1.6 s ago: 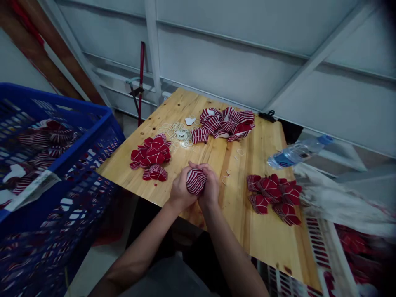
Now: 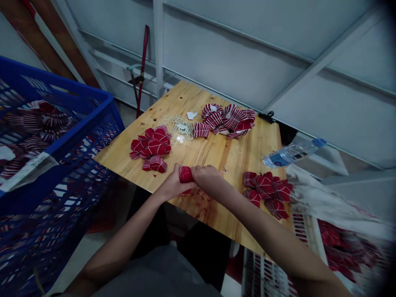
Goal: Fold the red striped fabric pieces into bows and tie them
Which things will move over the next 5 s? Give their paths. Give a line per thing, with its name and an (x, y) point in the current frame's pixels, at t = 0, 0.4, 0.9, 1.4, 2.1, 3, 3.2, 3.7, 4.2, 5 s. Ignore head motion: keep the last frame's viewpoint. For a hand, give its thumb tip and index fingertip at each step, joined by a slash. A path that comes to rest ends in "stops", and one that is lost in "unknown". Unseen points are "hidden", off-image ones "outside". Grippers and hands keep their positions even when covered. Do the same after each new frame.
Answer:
red striped fabric bundle: (185, 174) (188, 170) (189, 167) (176, 162) (196, 167) (222, 198) (213, 187) (213, 190) (209, 197) (217, 201)
thin white rubber band: hidden hidden hidden hidden (210, 165) (254, 194) (254, 197) (222, 179) (218, 181) hidden
left hand: (197, 186)/(186, 173) (190, 171)/(189, 161) (197, 177)/(191, 163) (178, 163)/(173, 155) (200, 166)/(198, 167) (229, 201)/(223, 189) (220, 188)/(213, 183) (215, 194)/(215, 185) (214, 202)/(212, 195) (223, 224)/(224, 201)
right hand: (197, 174)/(196, 175) (197, 173)/(197, 173) (199, 168)/(198, 167) (196, 150)/(196, 149) (211, 164)/(213, 163) (265, 189)/(251, 173) (244, 200)/(253, 177) (207, 196)/(209, 180) (204, 209)/(203, 185) (218, 189)/(209, 183)

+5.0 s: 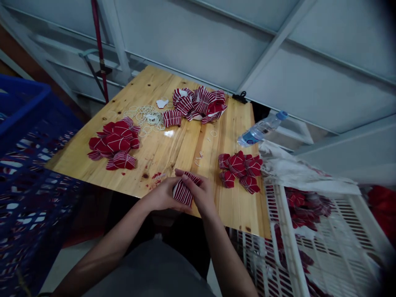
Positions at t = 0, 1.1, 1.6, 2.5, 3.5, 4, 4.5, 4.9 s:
red striped fabric bundle: (185, 189) (180, 200) (186, 209) (185, 202) (182, 203) (182, 194) (179, 195) (187, 184)
thin white rubber band: hidden (186, 191) (185, 194) (180, 194) (197, 192) (207, 191) (199, 186) (190, 181)
left hand: (192, 210)/(194, 187) (174, 218)/(185, 215) (183, 234)/(190, 223) (182, 212)/(181, 207) (185, 200)/(186, 196) (188, 199)/(184, 190) (185, 206)/(181, 188) (177, 190)/(183, 172)
right hand: (182, 177)/(177, 172) (177, 201)/(179, 192) (189, 190)/(194, 192) (180, 207)/(171, 196) (212, 201)/(210, 210) (196, 193)/(200, 175) (186, 216)/(186, 176) (186, 190)/(188, 184)

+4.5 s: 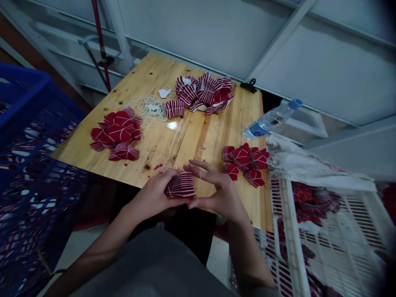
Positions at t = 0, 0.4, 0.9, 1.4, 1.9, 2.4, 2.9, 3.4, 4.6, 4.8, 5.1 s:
red striped fabric bundle: (180, 186) (187, 175) (199, 151) (258, 139) (252, 139) (247, 140) (241, 141) stops
stack of red and white fabric pieces: hidden hidden hidden hidden (223, 96) (193, 106) (180, 137) (187, 141) (178, 142) (177, 137) (179, 131)
thin white rubber band: (199, 177) (190, 173) hidden hidden hidden hidden hidden hidden hidden hidden hidden
thin white rubber band: hidden hidden hidden hidden hidden hidden hidden hidden (197, 148) (190, 154) (185, 161)
left hand: (186, 197)/(182, 179) (177, 181)/(184, 163) (211, 141)/(205, 148) (245, 140)/(235, 137) (199, 140)/(196, 137) (166, 104)/(179, 118) (180, 132)/(185, 133) (186, 133)/(190, 138) (176, 138)/(175, 137) (177, 132)/(175, 132) (181, 130)/(176, 119)
right hand: (186, 207)/(186, 167) (187, 181)/(189, 175) (210, 154)/(209, 150) (260, 137)/(258, 144) (223, 108)/(224, 98) (194, 105)/(199, 93) (189, 138)/(186, 135) (196, 141)/(191, 140) (204, 151)/(205, 158) (193, 166)/(194, 172) (190, 166)/(190, 170)

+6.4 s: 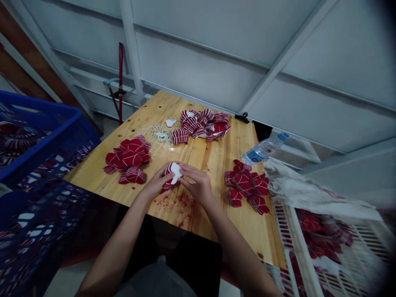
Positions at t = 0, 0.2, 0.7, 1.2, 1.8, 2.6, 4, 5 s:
stack of red and white fabric pieces: (173, 174) (171, 177) (170, 180) (160, 186) (158, 187) (164, 191) (156, 190) (153, 192)
left hand: (175, 173)/(177, 164) (174, 177)/(174, 170) (173, 177)/(173, 174) (168, 179)/(168, 177) (162, 180)/(163, 181) (168, 182)/(172, 182) (156, 185)/(162, 182) (153, 185)/(157, 180)
right hand: (179, 179)/(177, 173) (180, 179)/(180, 177) (191, 172)/(191, 175) (173, 179)/(179, 179) (164, 193)/(165, 182) (174, 181)/(176, 180) (165, 192)/(158, 186) (168, 171)/(172, 172)

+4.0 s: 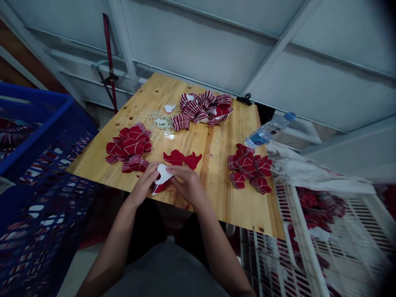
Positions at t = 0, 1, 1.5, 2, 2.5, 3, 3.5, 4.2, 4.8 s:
stack of red and white fabric pieces: (162, 177) (159, 179) (161, 174) (174, 175) (164, 175) (168, 178) (170, 176) (169, 176) (174, 175)
left hand: (162, 171)/(167, 168) (158, 172)/(162, 167) (160, 168)/(162, 166) (174, 172)/(176, 165) (164, 173)/(165, 166) (169, 173)/(172, 167) (173, 172)/(173, 167) (171, 175)/(171, 166) (177, 175)/(177, 165)
right hand: (172, 178)/(164, 172) (173, 158)/(176, 158) (171, 167)/(171, 158) (196, 160)/(199, 156) (181, 155)/(185, 158) (183, 174)/(181, 172) (180, 173)/(182, 168) (180, 177)/(177, 174) (199, 158)/(201, 167)

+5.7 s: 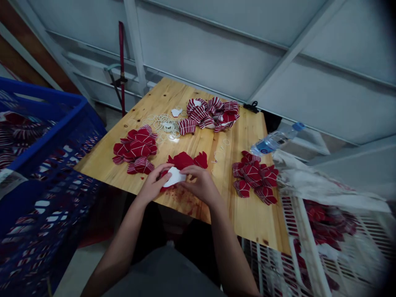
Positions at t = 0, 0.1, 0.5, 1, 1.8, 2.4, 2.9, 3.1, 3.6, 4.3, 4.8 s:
stack of red and white fabric pieces: (172, 177) (171, 179) (180, 178) (170, 177) (171, 177) (176, 173) (166, 173) (173, 177) (177, 174) (179, 173) hidden
left hand: (172, 173)/(174, 165) (173, 174)/(177, 165) (184, 180)/(182, 163) (171, 177)/(171, 170) (173, 173)/(174, 167) (180, 172)/(179, 162) (171, 174)/(159, 155) (176, 176)/(171, 162) (182, 178)/(173, 157) (183, 168)/(180, 175) (182, 164)/(176, 158)
right hand: (180, 182)/(178, 173) (189, 178)/(188, 175) (196, 172)/(200, 161) (181, 175)/(185, 177) (184, 181)/(181, 178) (187, 175)/(189, 170) (174, 176)/(172, 166) (181, 184)/(178, 178) (202, 166)/(206, 159) (181, 177)/(180, 167) (205, 162)/(216, 153)

